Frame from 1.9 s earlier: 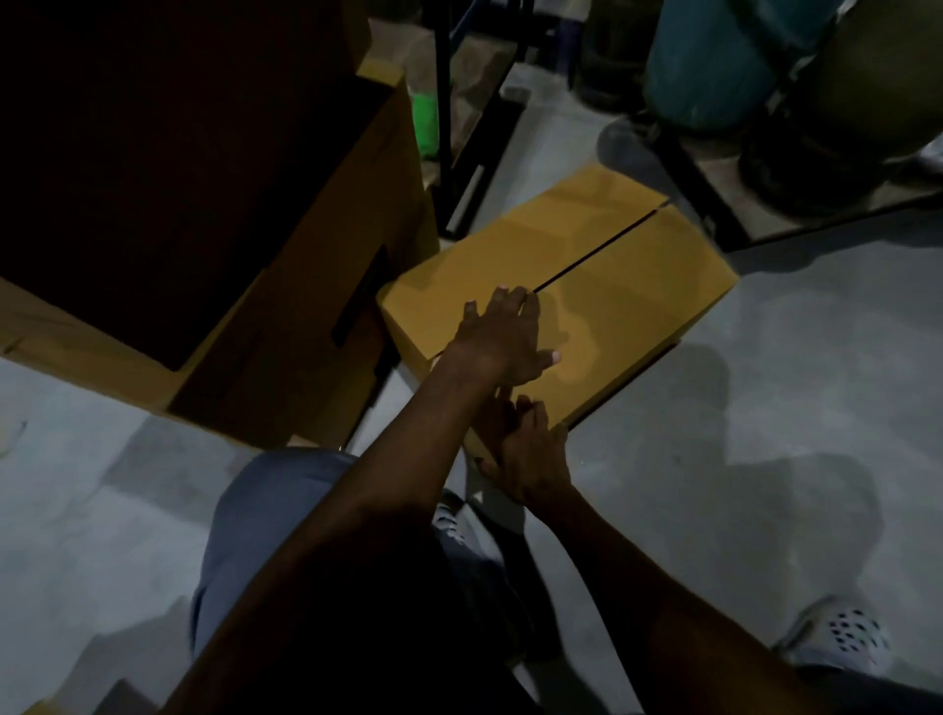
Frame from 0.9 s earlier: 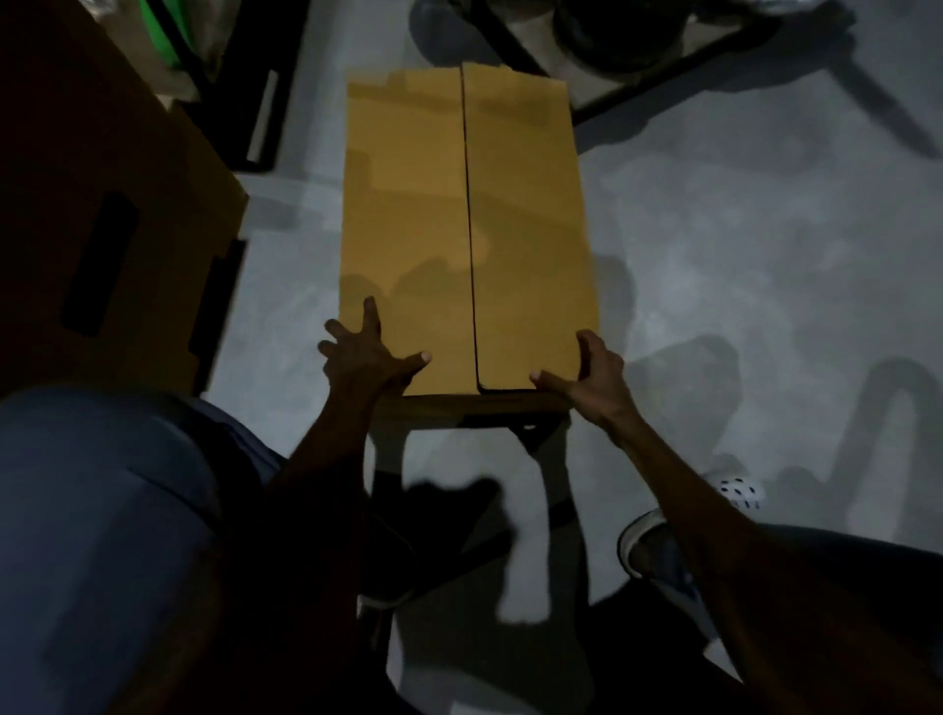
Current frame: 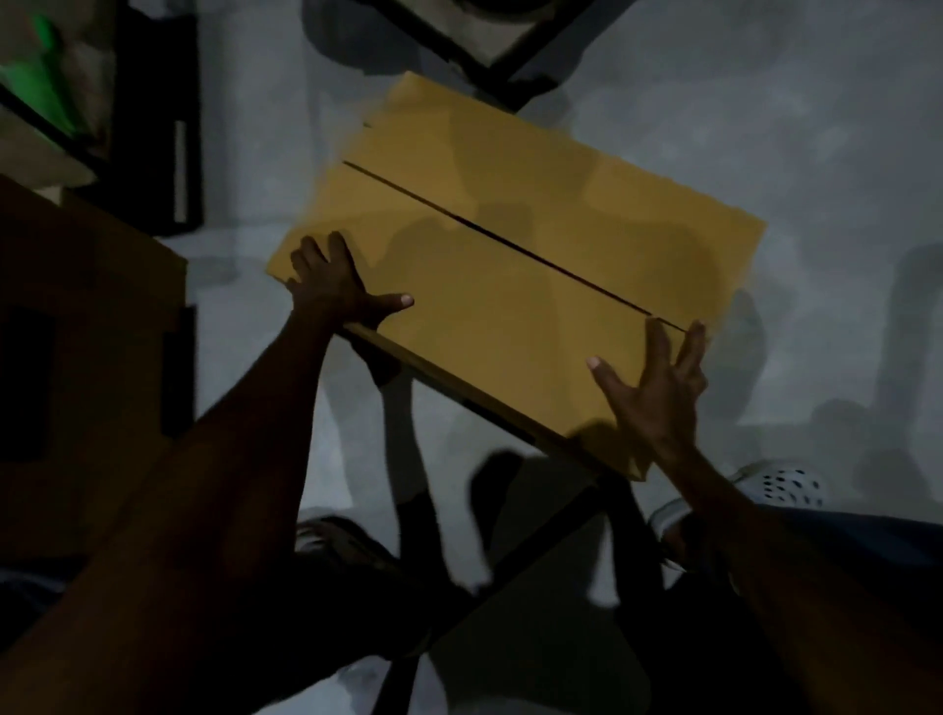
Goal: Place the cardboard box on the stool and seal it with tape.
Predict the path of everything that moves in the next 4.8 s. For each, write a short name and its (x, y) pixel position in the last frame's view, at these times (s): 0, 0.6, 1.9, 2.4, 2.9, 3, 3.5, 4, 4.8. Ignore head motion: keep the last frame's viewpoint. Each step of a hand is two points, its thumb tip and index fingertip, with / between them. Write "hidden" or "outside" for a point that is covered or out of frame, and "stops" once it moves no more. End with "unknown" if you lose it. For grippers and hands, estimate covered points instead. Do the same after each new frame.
yellow-brown cardboard box: (516, 262) (516, 245) (515, 323) stops
left hand: (408, 302)/(334, 247) (383, 319)/(318, 266) unknown
right hand: (593, 359)/(652, 320) (629, 307)/(670, 263) unknown

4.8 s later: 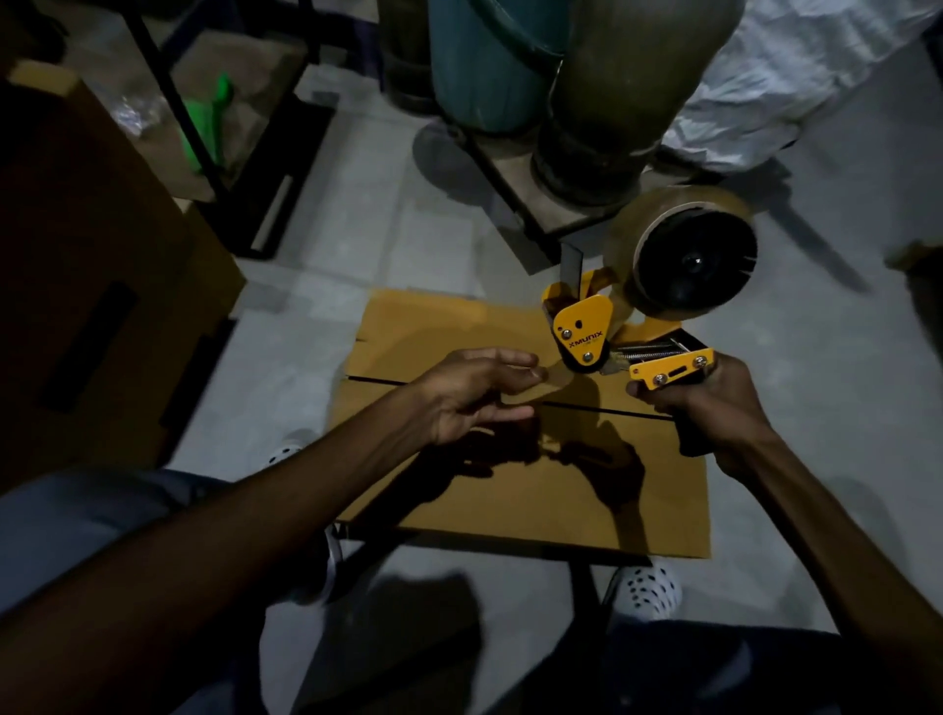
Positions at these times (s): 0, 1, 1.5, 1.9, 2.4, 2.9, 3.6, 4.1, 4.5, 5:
yellow-brown cardboard box: (523, 427) (523, 427) (523, 427) (523, 427) (523, 427) (523, 427) (523, 427) (523, 427) (523, 427) (493, 401)
yellow and black tape dispenser with tape roll: (656, 307) (588, 332) (506, 332) (454, 332) (401, 332) (418, 348) (422, 362) (412, 368) (415, 371) (370, 354)
left hand: (532, 379)/(540, 365) (462, 389)/(467, 362) (414, 394)/(419, 370) (368, 375)/(365, 366) (341, 364)/(334, 357) (332, 376)/(323, 367) (339, 364)/(334, 353) (341, 385)/(328, 365) (341, 386)/(331, 372) (322, 354)/(327, 364)
right hand: (633, 394)/(642, 361) (601, 405)/(602, 392) unknown

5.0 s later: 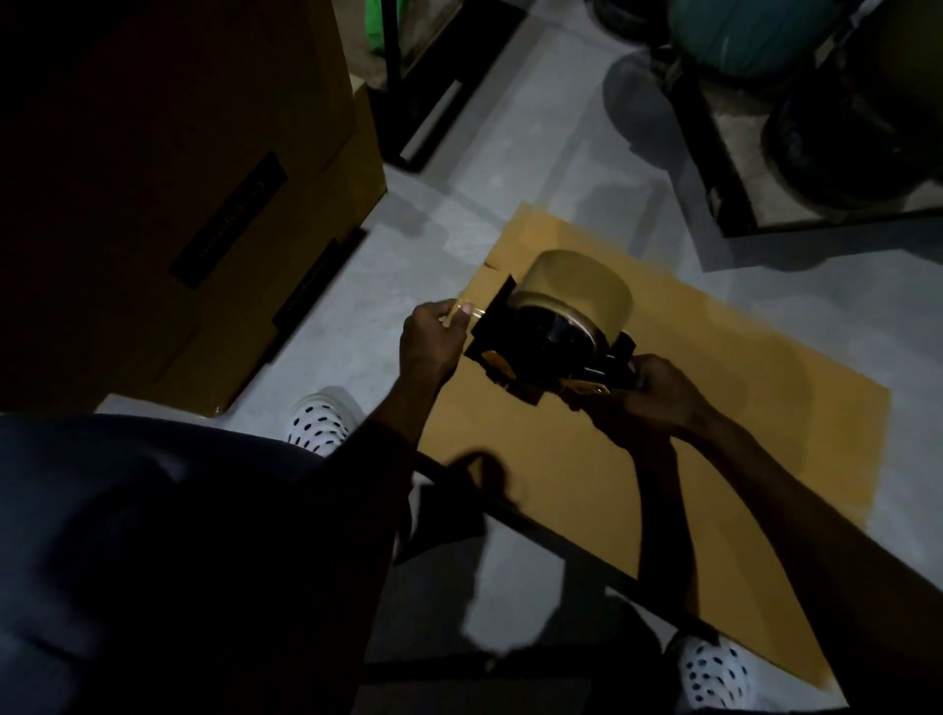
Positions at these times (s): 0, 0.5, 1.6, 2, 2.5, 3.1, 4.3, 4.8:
yellow-brown cardboard box: (656, 427) (648, 435) (626, 421) (531, 365) (537, 368) (540, 364) (541, 355) (555, 359)
yellow and black tape dispenser with tape roll: (554, 333) (656, 377) (736, 397) (630, 353) (607, 364) (724, 451) (841, 561) (814, 577)
left hand: (467, 305)/(465, 316) (459, 300)/(454, 298) (466, 278)/(457, 296) (516, 311)/(496, 271) (518, 367)/(523, 319) (582, 400)/(587, 355) (735, 476)/(750, 434) (757, 507)/(750, 437)
right hand: (587, 394)/(590, 393) (710, 445)/(713, 453) (751, 478)/(754, 473) (648, 426)/(656, 434) (658, 434)/(671, 433) (762, 527)/(792, 532) (855, 600)/(829, 573) (868, 644)/(876, 632)

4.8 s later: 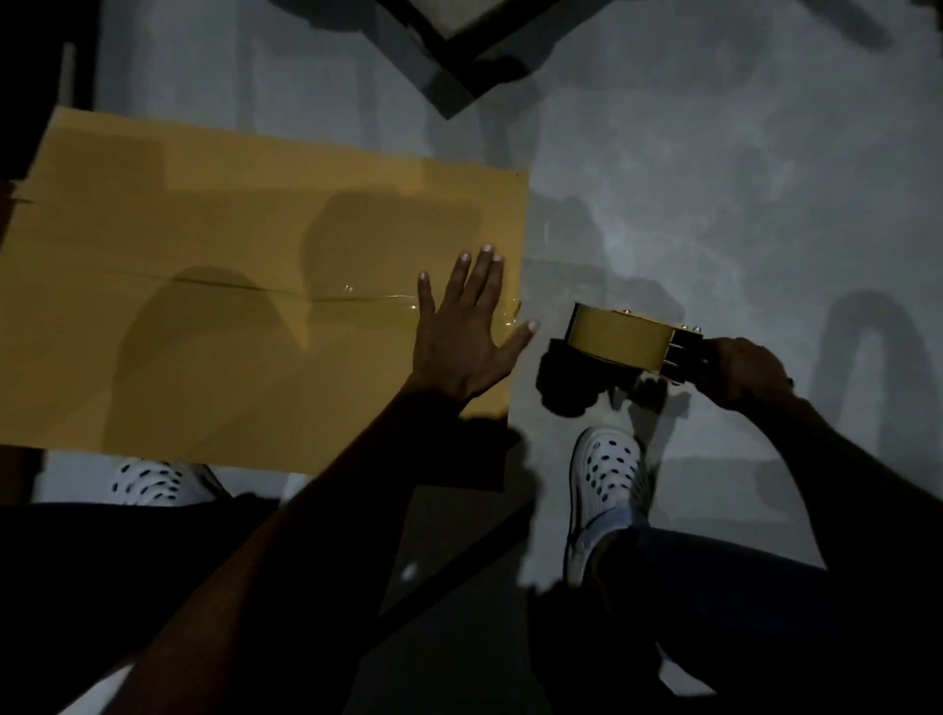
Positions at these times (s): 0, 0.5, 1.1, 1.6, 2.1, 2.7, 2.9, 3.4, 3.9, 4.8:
yellow-brown cardboard box: (265, 295) (290, 269) (303, 274) (415, 231) (397, 272) (383, 264) stops
yellow and black tape dispenser with tape roll: (634, 346) (712, 213) (476, 142) (631, 189) (601, 299) (563, 298) (488, 275) (535, 229) (543, 260) (565, 225)
left hand: (525, 321)/(495, 259) (536, 375)/(557, 315) (432, 426)/(311, 396) (438, 419)/(349, 299) (345, 427)/(302, 301) (275, 415)/(280, 366) (192, 404)/(215, 383) (328, 368)/(338, 257) (338, 302)/(370, 295) (316, 390)/(341, 368)
right hand: (688, 375)/(694, 361) (710, 297)/(727, 310) (506, 218)/(520, 222) (619, 296)/(621, 289) (611, 408)/(608, 389) (593, 426)/(586, 418) (526, 425)/(528, 425) (494, 438)/(508, 440) (507, 468)/(518, 463) (534, 484)/(529, 439)

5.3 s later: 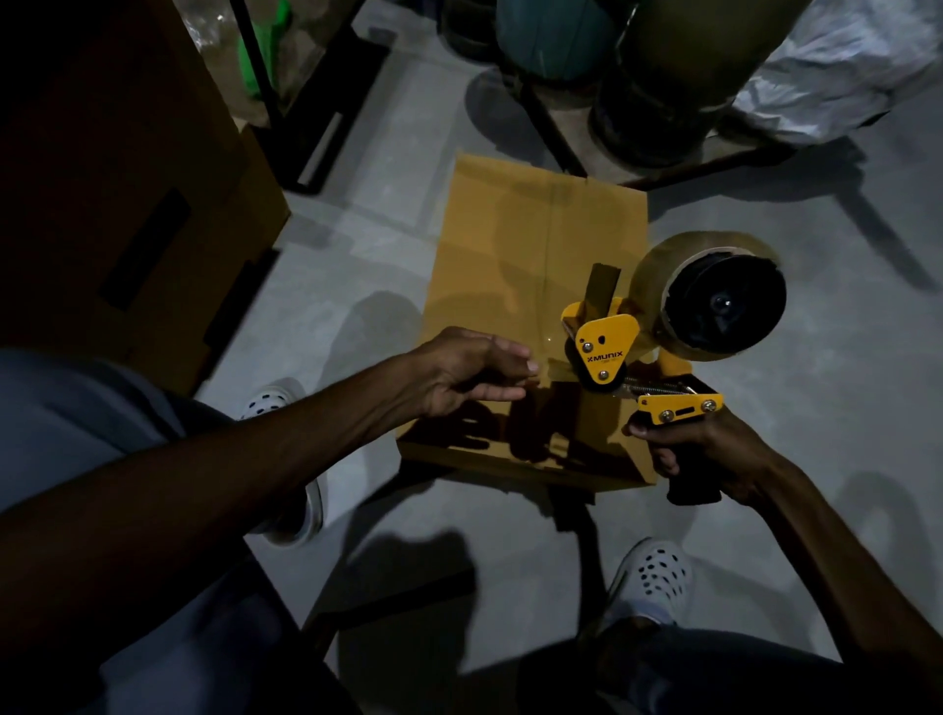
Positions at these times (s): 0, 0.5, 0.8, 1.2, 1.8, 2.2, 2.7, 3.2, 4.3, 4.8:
yellow-brown cardboard box: (538, 317) (538, 317) (538, 317) (538, 317) (538, 317) (538, 317) (538, 317) (537, 315) (517, 305) (516, 307)
yellow and black tape dispenser with tape roll: (670, 332) (668, 331) (643, 348) (651, 374) (561, 445) (546, 451) (550, 461) (543, 449) (548, 452) (563, 463)
left hand: (528, 373)/(529, 357) (522, 373)/(515, 355) (484, 383)/(482, 362) (407, 378)/(397, 356) (378, 429)/(367, 420) (385, 440)/(376, 432) (392, 433)/(393, 419) (411, 434)/(395, 428) (388, 407)/(376, 351) (448, 435)/(447, 378)
right hand: (630, 431)/(638, 442) (633, 429)/(637, 429) (621, 443)/(629, 443) (658, 460)/(668, 464) (598, 492)/(628, 494) (596, 496)/(620, 498) (581, 495)/(602, 495) (569, 489)/(585, 490) (576, 504)/(592, 504) (595, 513)/(606, 518)

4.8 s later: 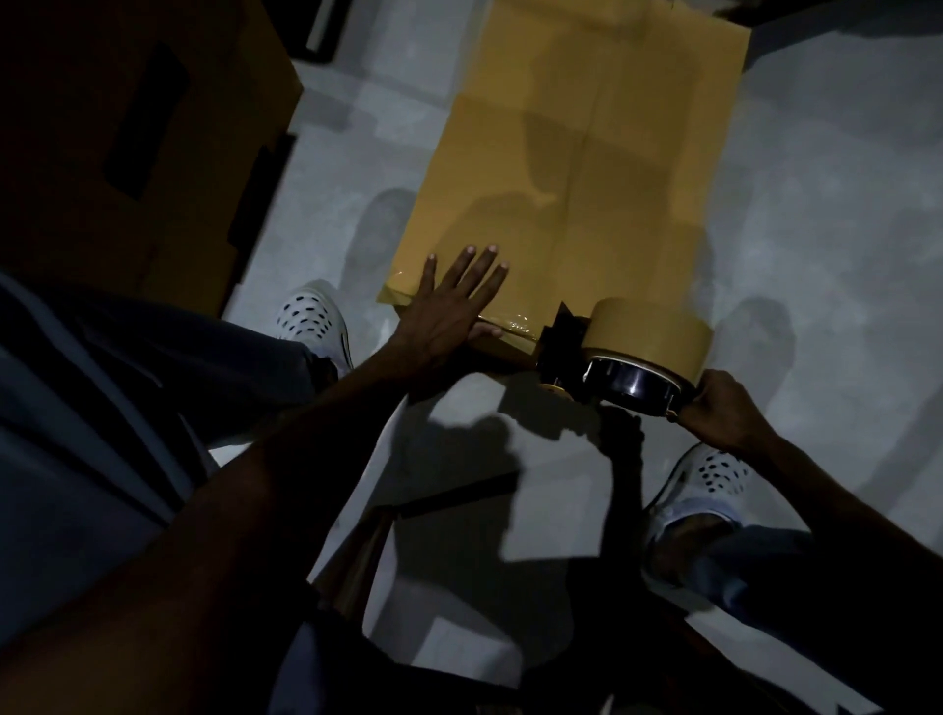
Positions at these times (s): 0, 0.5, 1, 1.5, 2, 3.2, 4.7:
yellow-brown cardboard box: (578, 177) (564, 174) (559, 165) (570, 162) (567, 171) (549, 174) (537, 174)
yellow and black tape dispenser with tape roll: (631, 360) (582, 368) (608, 345) (611, 346) (604, 336) (652, 362) (659, 394)
left hand: (498, 332)/(495, 269) (471, 307)/(479, 248) (357, 252)/(357, 240) (404, 286)/(392, 235) (505, 318)/(523, 274) (544, 320)/(564, 276) (598, 362)/(627, 290)
right hand: (665, 412)/(681, 417) (631, 412)/(662, 412) (642, 406)/(657, 402) (627, 405)/(654, 405) (637, 403)/(650, 400) (691, 425)/(697, 423) (714, 421)/(728, 403)

